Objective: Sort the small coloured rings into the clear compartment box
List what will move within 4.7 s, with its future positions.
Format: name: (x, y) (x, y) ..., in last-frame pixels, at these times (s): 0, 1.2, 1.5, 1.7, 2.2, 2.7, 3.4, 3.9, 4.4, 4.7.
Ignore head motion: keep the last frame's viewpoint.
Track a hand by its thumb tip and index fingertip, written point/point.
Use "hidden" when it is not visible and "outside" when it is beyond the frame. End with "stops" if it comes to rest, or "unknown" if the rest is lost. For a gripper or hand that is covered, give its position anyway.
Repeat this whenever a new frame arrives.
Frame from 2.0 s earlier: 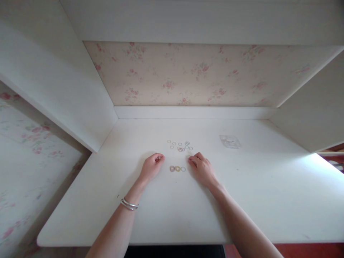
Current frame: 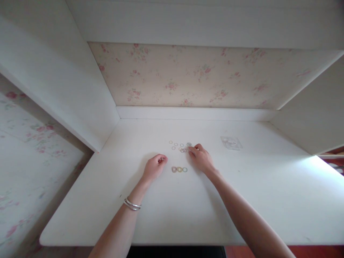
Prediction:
small green ring: (188, 148) (186, 168) (185, 169) (185, 169) (185, 169) (185, 169) hidden hidden hidden hidden
small blue ring: (193, 150) (193, 150) (193, 150) (193, 151) (191, 168) (191, 169) (193, 170) (193, 170) hidden hidden
small blue ring: (182, 145) (182, 145) (182, 145) (182, 145) (182, 145) (182, 145) (183, 145) (190, 160) (193, 170) (193, 171)
left hand: (166, 159)/(167, 160) (167, 159)/(168, 160) (167, 159)/(168, 160) (167, 159)/(167, 160) (167, 160)/(167, 160) (168, 160)/(168, 161) (184, 145)/(183, 147) (192, 159)/(191, 161) (194, 170)/(193, 172) (193, 171)/(193, 172)
right hand: (191, 152)/(189, 151) (191, 166)/(188, 165) (195, 153)/(193, 151) (195, 152)/(192, 154) (196, 169)/(193, 171) (197, 170)/(193, 170) (208, 161)/(203, 162) stops

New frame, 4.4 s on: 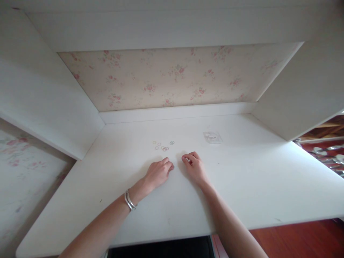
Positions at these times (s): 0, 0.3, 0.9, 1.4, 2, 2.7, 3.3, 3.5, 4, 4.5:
small blue ring: (172, 143) (172, 143) (172, 143) (172, 143) (174, 152) (171, 167) (172, 167) (172, 167) (172, 167) hidden
small blue ring: (171, 143) (171, 143) (171, 143) (171, 143) (171, 143) (171, 143) (171, 143) (171, 143) (172, 148) (172, 167)
left hand: (172, 168)/(173, 169) (171, 168)/(173, 170) (148, 163)/(150, 164) (142, 163)/(143, 164) (142, 164)/(144, 164) (142, 164)/(144, 164) (156, 159)/(157, 160) (169, 150)/(170, 148) (172, 148)/(173, 150) (170, 166)/(172, 168)
right hand: (184, 158)/(182, 158) (184, 158)/(181, 159) (183, 159)/(180, 159) (172, 145)/(170, 144) (173, 154)/(172, 154) (173, 169)/(169, 170) (180, 160)/(179, 161) stops

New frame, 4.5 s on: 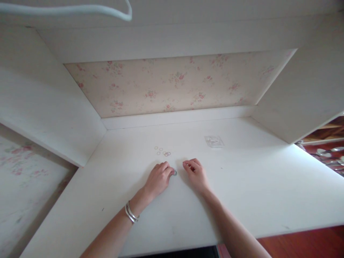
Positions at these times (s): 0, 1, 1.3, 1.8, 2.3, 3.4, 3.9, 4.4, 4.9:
small yellow ring: (165, 154) (165, 154) (165, 154) (163, 153) (164, 156) (164, 168) (163, 174) hidden hidden
left hand: (173, 172)/(174, 173) (141, 164)/(143, 164) (140, 163)/(142, 164) (140, 164)/(143, 164) (140, 164)/(144, 165) (142, 166)/(145, 167) (142, 166)/(145, 167) (148, 159)/(150, 159) (155, 151)/(156, 152)
right hand: (185, 164)/(182, 165) (178, 164)/(177, 165) (165, 155)/(164, 155) (162, 154)/(163, 156) (162, 157)/(163, 159) (163, 169)/(162, 171) (163, 172)/(162, 175) (180, 158)/(179, 159) (181, 157)/(179, 158)

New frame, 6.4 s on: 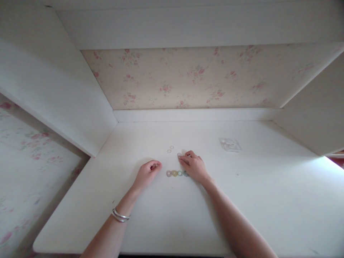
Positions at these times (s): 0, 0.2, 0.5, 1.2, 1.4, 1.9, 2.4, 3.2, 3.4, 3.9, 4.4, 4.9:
small purple ring: (180, 158) (182, 160) (183, 161) (187, 172) (185, 173) hidden hidden hidden hidden hidden hidden hidden
small purple ring: (180, 156) (179, 160) (179, 160) (179, 160) (179, 160) (181, 163) (183, 174) hidden hidden hidden hidden hidden
small pink ring: (169, 150) (169, 150) (169, 150) (169, 150) (169, 150) (169, 150) (169, 150) (169, 151) (170, 151) (168, 172) (168, 173) hidden
left hand: (161, 165)/(161, 166) (161, 165)/(161, 166) (160, 165)/(161, 166) (160, 164)/(161, 166) (160, 164)/(161, 166) (159, 164)/(160, 166) (159, 165)/(161, 166) (170, 154)/(170, 154) (171, 153)/(171, 154) (170, 166)/(170, 168) (169, 169)/(169, 170) (173, 149)/(173, 149)
right hand: (182, 160)/(179, 159) (184, 161)/(182, 162) (185, 161)/(183, 163) (187, 170)/(185, 173) (187, 171)/(186, 174) (186, 164)/(183, 166) (188, 169)/(186, 171) (197, 164)/(195, 166) stops

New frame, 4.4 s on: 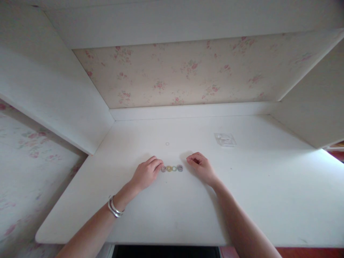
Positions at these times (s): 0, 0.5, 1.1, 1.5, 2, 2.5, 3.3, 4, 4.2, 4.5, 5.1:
clear compartment box: (225, 140) (225, 140) (225, 140) (225, 140) (225, 140) (225, 140) (209, 135) (168, 153) stops
clear plastic lid: (225, 138) (225, 138) (225, 138) (225, 138) (225, 138) (225, 138) (209, 133) (169, 151) (182, 145) (202, 150) (217, 157)
small pink ring: (167, 144) (167, 144) (163, 158) (164, 169) hidden hidden hidden hidden hidden hidden hidden
left hand: (162, 165)/(163, 165) (167, 145)/(168, 145) (163, 158)/(163, 160) (164, 170)/(164, 171) (159, 164)/(159, 166) (153, 162)/(155, 164) (154, 163)/(156, 159) (171, 161)/(167, 144) (172, 161)/(166, 144) (169, 159)/(163, 143) (169, 161)/(166, 150)
right hand: (188, 159)/(187, 161) (189, 159)/(188, 161) (189, 159)/(188, 160) (189, 159)/(188, 161) (188, 160)/(187, 163) (198, 151)/(198, 148) (202, 138)/(209, 130) (168, 154)/(169, 150) (181, 145)/(179, 146) (204, 146)/(201, 148) (218, 152)/(216, 152)

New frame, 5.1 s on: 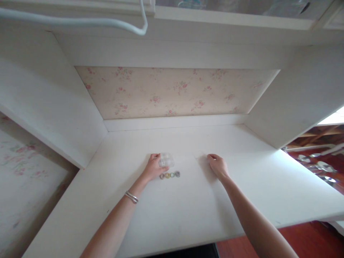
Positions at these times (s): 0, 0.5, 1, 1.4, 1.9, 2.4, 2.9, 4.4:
left hand: (167, 168)/(164, 157) (161, 174)/(163, 173) (163, 178)/(165, 175) (162, 177)/(165, 176) (164, 165)/(164, 165) (158, 167)/(159, 166) (153, 170)/(155, 169) (160, 179)/(163, 176)
right hand: (209, 156)/(207, 156) (211, 156)/(208, 156) (190, 153)/(188, 153) (187, 154)/(186, 154) (187, 154)/(185, 155) (187, 155)/(185, 156) (165, 179)/(163, 179) (167, 164)/(165, 164)

